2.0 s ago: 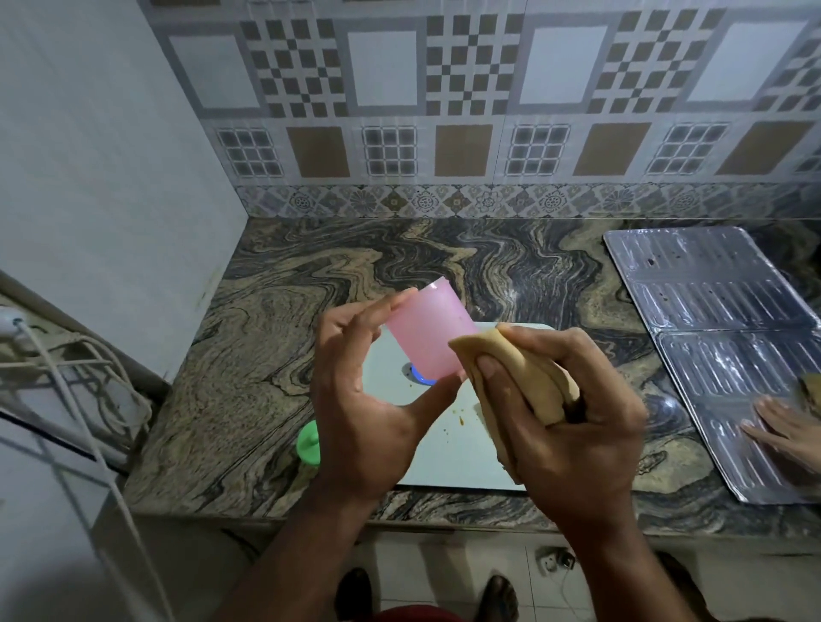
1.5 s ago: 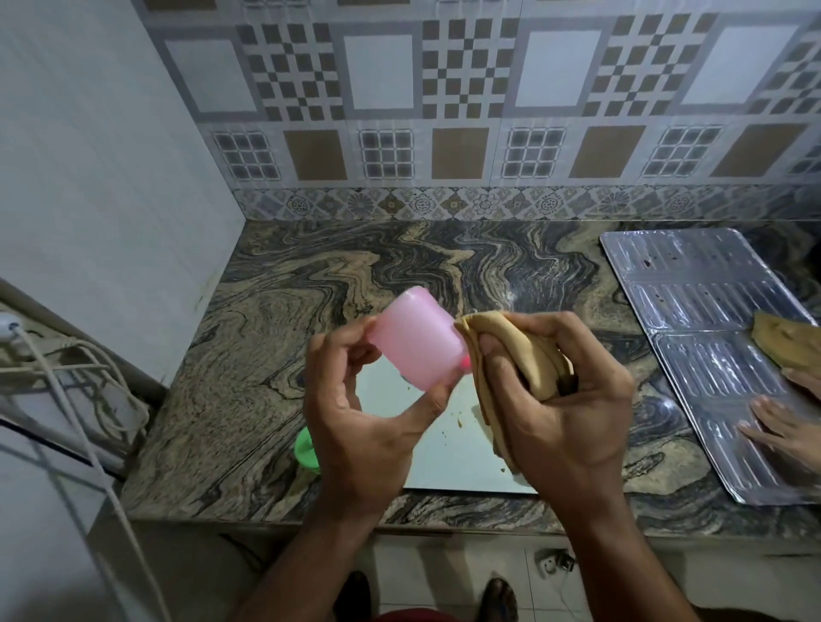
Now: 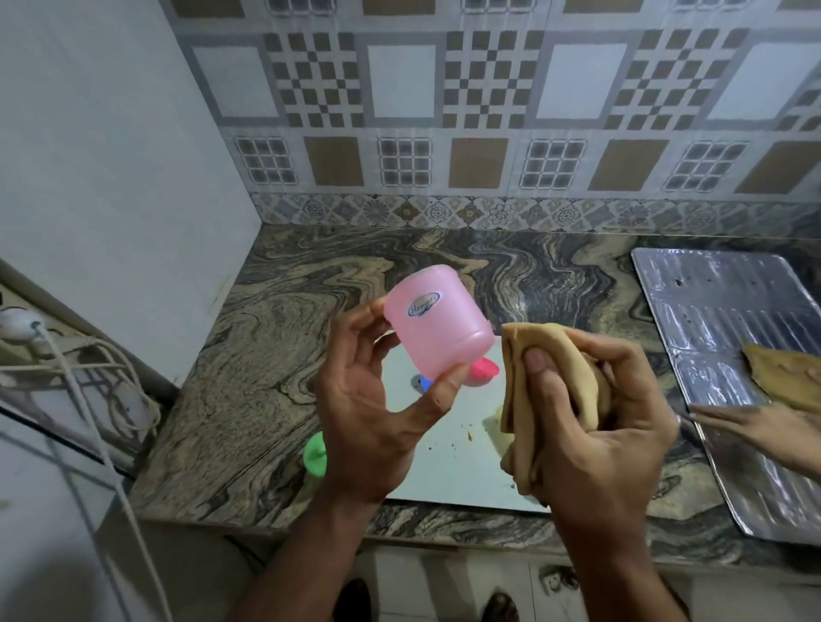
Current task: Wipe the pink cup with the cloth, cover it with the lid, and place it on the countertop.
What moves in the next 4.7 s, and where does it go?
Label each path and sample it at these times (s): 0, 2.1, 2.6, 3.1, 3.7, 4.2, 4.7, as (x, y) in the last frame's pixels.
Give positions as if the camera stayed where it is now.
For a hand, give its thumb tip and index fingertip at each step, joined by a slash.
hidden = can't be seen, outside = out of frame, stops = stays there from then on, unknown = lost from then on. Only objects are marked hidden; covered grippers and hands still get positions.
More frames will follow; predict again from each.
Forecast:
pink plastic cup: (439, 321) (454, 327) (494, 331) (516, 344) (501, 339) (529, 385) (500, 369)
tan cloth: (552, 378) (528, 391) (534, 376) (545, 351) (545, 388) (544, 390) (542, 395)
left hand: (452, 370)/(392, 307) (456, 378)/(389, 316) (471, 387)/(423, 316) (483, 403)/(429, 327) (477, 391)/(417, 319) (497, 417)/(432, 332) (464, 399)/(429, 329)
right hand: (567, 389)/(571, 365) (571, 368)/(560, 342) unknown

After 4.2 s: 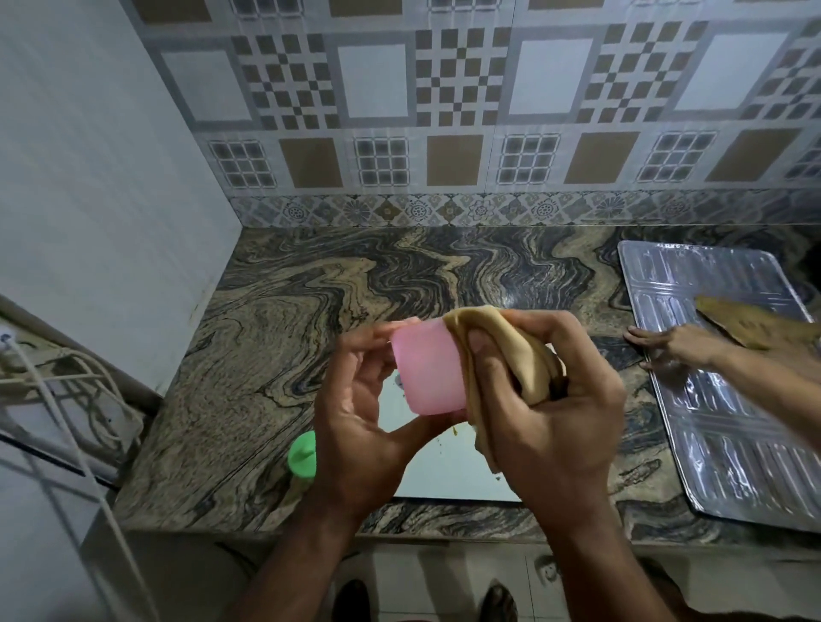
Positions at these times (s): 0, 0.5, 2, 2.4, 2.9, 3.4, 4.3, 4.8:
pink plastic cup: hidden hidden (361, 349) (305, 401) (316, 400) (328, 399) stops
tan cloth: (516, 381) (500, 384) (485, 375) (477, 400) (529, 411) (603, 431) (538, 389) (524, 378)
bright pink lid: hidden hidden (444, 370) (444, 370) (444, 370) (480, 364) (490, 333) (492, 340)
left hand: (465, 409)/(399, 328) (431, 392)/(399, 326) (403, 364)/(346, 311) (337, 412)/(312, 378) (366, 387)/(343, 360) (475, 370)/(478, 352) (442, 352)/(444, 345) (442, 365)/(453, 359)

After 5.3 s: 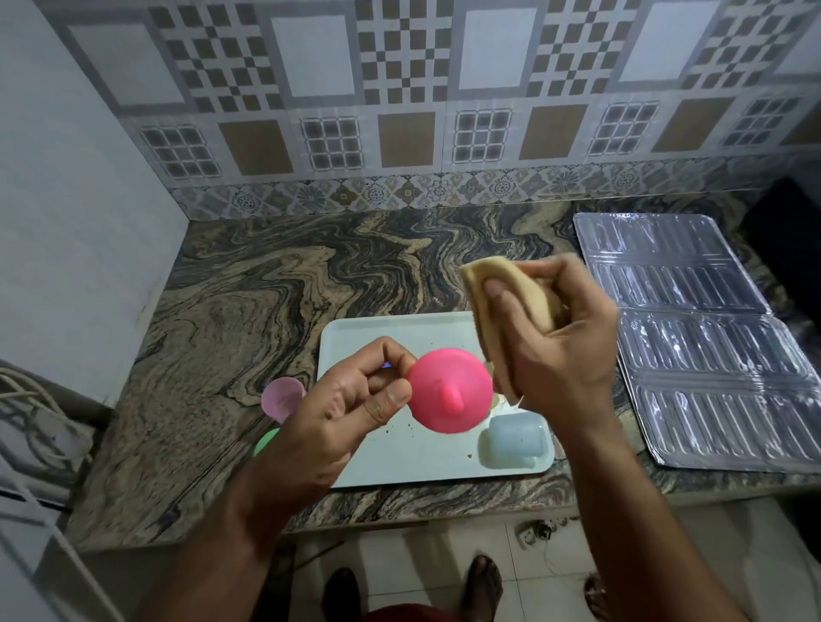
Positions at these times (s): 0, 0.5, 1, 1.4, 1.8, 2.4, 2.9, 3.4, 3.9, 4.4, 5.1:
tan cloth: (511, 308) (480, 352) (477, 347) (476, 338) (497, 323) (486, 340) (498, 331) (488, 331) (485, 333) (480, 357) (489, 302)
bright pink lid: (449, 390) (410, 353) (398, 338) (409, 309) (419, 315) (415, 329) (427, 311) (432, 351) (414, 336) (377, 310) (417, 365)
left hand: (409, 386)/(414, 386) (386, 354)/(399, 352) (381, 326)/(396, 322) (408, 349)/(398, 310) (400, 341)/(405, 303) (412, 341)/(422, 306) (425, 317)/(432, 292) (416, 350)/(435, 330) (422, 340)/(404, 330) (366, 321)/(369, 307) (401, 367)/(406, 349)
right hand: (496, 281)/(511, 281) (453, 330)/(467, 317) (451, 316)/(461, 304) (464, 314)/(471, 298) (480, 282)/(496, 282) (455, 322)/(464, 308) (486, 293)/(492, 295) (461, 313)/(464, 301) (467, 309)/(481, 299) (464, 333)/(477, 324) (462, 282)/(476, 277)

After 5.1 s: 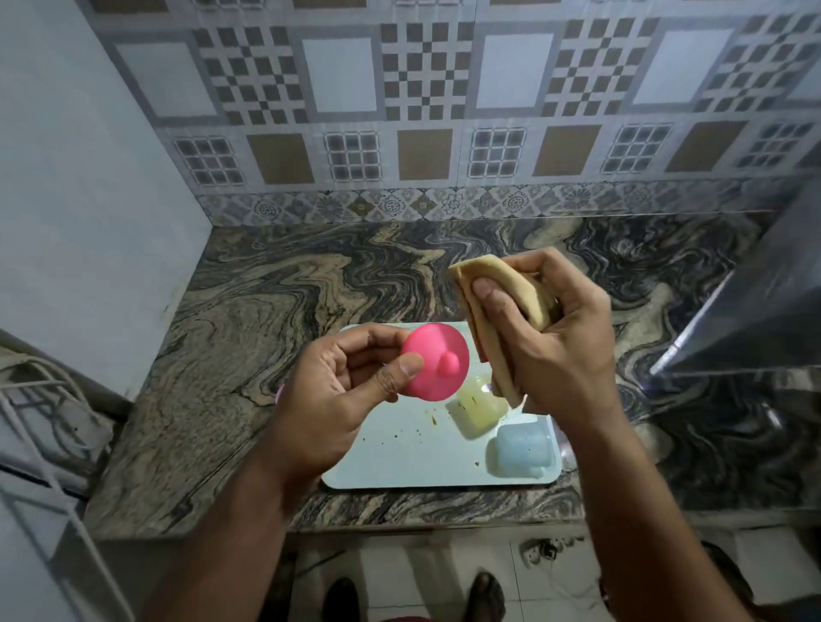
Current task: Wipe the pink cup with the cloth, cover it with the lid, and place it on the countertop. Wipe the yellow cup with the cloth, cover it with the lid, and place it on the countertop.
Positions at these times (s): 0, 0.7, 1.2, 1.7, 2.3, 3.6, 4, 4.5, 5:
tan cloth: (503, 308) (490, 360) (463, 370) (424, 380) (421, 388) (649, 467) (637, 456) (524, 398) (514, 369)
bright pink lid: (435, 360) (431, 341) (411, 347) (292, 369) (297, 400) stops
yellow plastic cup: (481, 403) (481, 403) hidden hidden hidden (492, 401) (501, 380) (486, 356) (449, 373)
left hand: (417, 366)/(422, 349) (412, 342)/(407, 321) (410, 353)/(401, 334) (286, 375)/(280, 367) (295, 402)/(286, 400) (490, 427)/(469, 367) (493, 407)/(484, 354) (505, 395)/(473, 321) (478, 406)/(427, 334)
right hand: (477, 288)/(491, 283) (461, 326)/(476, 323) (445, 337)/(455, 336) (404, 351)/(415, 350) (403, 360)/(411, 358) (638, 420)/(647, 425) (630, 417)/(634, 416) (499, 383)/(517, 368) (490, 344)/(501, 338)

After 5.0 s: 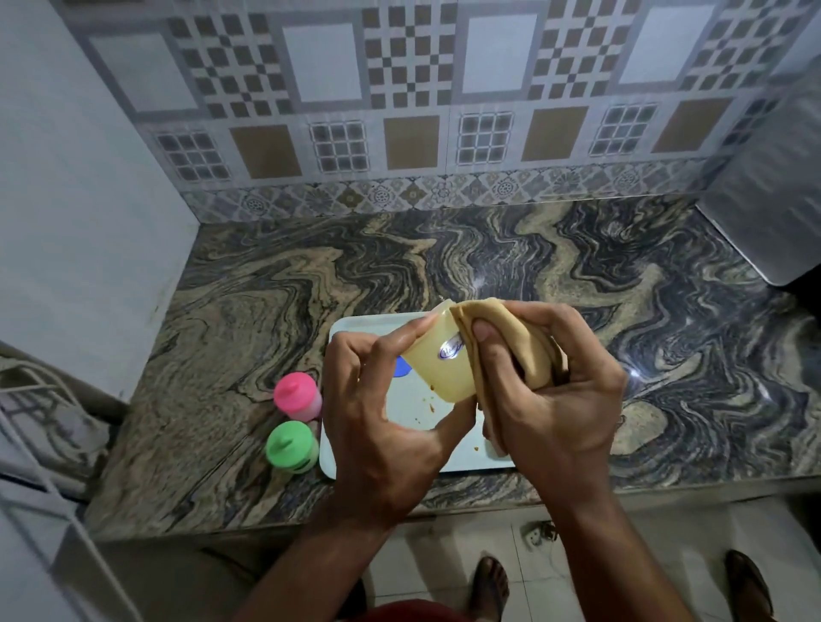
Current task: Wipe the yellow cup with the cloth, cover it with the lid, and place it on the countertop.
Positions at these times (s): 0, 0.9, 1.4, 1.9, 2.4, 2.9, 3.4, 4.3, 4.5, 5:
tan cloth: (509, 349) (503, 328) (505, 337) (488, 349) (488, 367) (498, 320) (501, 348) (503, 336) (497, 350) (494, 325)
yellow plastic cup: (444, 353) (443, 335) (412, 311) (409, 323) (411, 313) (432, 328) (414, 300) (403, 310) (403, 305) (424, 331)
left hand: (475, 388)/(422, 319) (467, 370)/(422, 304) (441, 351)/(365, 296) (453, 352)/(394, 275) (446, 352)/(389, 276) (462, 364)/(405, 286) (431, 349)/(366, 289) (425, 356)/(358, 297) (423, 349)/(355, 285) (453, 364)/(393, 293)
right hand: (484, 325)/(495, 319) (477, 308)/(489, 296) (487, 309)/(505, 302) (462, 328)/(476, 315) (449, 363)/(462, 346) (470, 295)/(482, 289) (481, 327)/(494, 311) (475, 308)/(487, 298) (476, 326)/(489, 313) (467, 298)/(476, 289)

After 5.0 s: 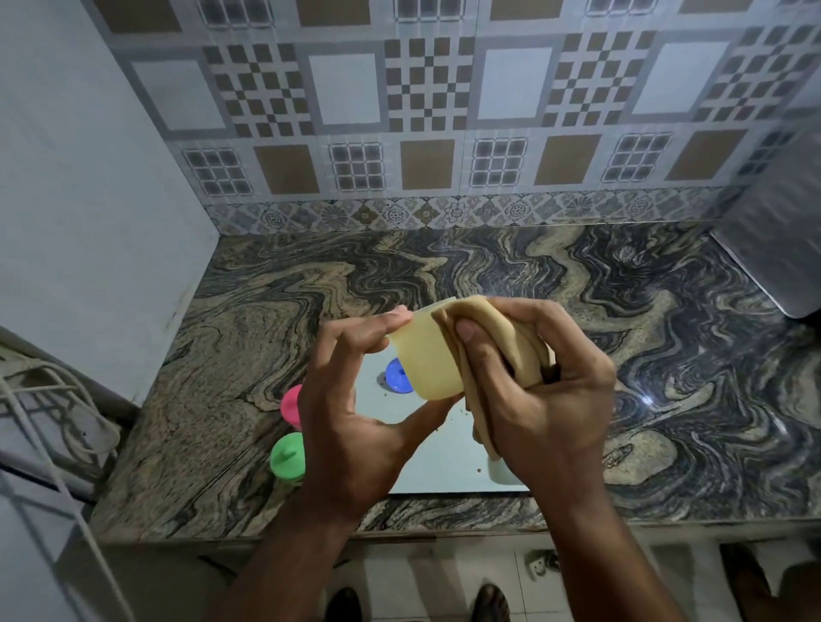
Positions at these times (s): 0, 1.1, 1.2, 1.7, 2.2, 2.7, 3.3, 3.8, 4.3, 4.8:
tan cloth: (496, 349) (498, 357) (505, 342) (506, 374) (509, 340) (500, 365) (504, 349) (480, 406) (473, 424) (497, 369)
yellow plastic cup: (428, 351) (430, 351) (434, 353) (418, 336) (436, 349) (424, 346) (413, 310) (466, 315) (446, 307) (424, 321)
left hand: (456, 385)/(401, 313) (445, 386)/(394, 320) (445, 391)/(391, 324) (437, 381)/(380, 316) (445, 390)/(396, 318) (448, 389)/(397, 323) (413, 306)/(427, 299) (479, 362)/(430, 270) (468, 350)/(404, 288) (435, 369)/(388, 301)
right hand: (472, 322)/(480, 314) (475, 328)/(485, 319) (480, 313)/(488, 306) (480, 344)/(493, 336) (482, 311)/(492, 308) (476, 336)/(486, 328) (502, 312)/(503, 311) (478, 325)/(473, 307) (458, 367)/(440, 349) (494, 337)/(495, 317)

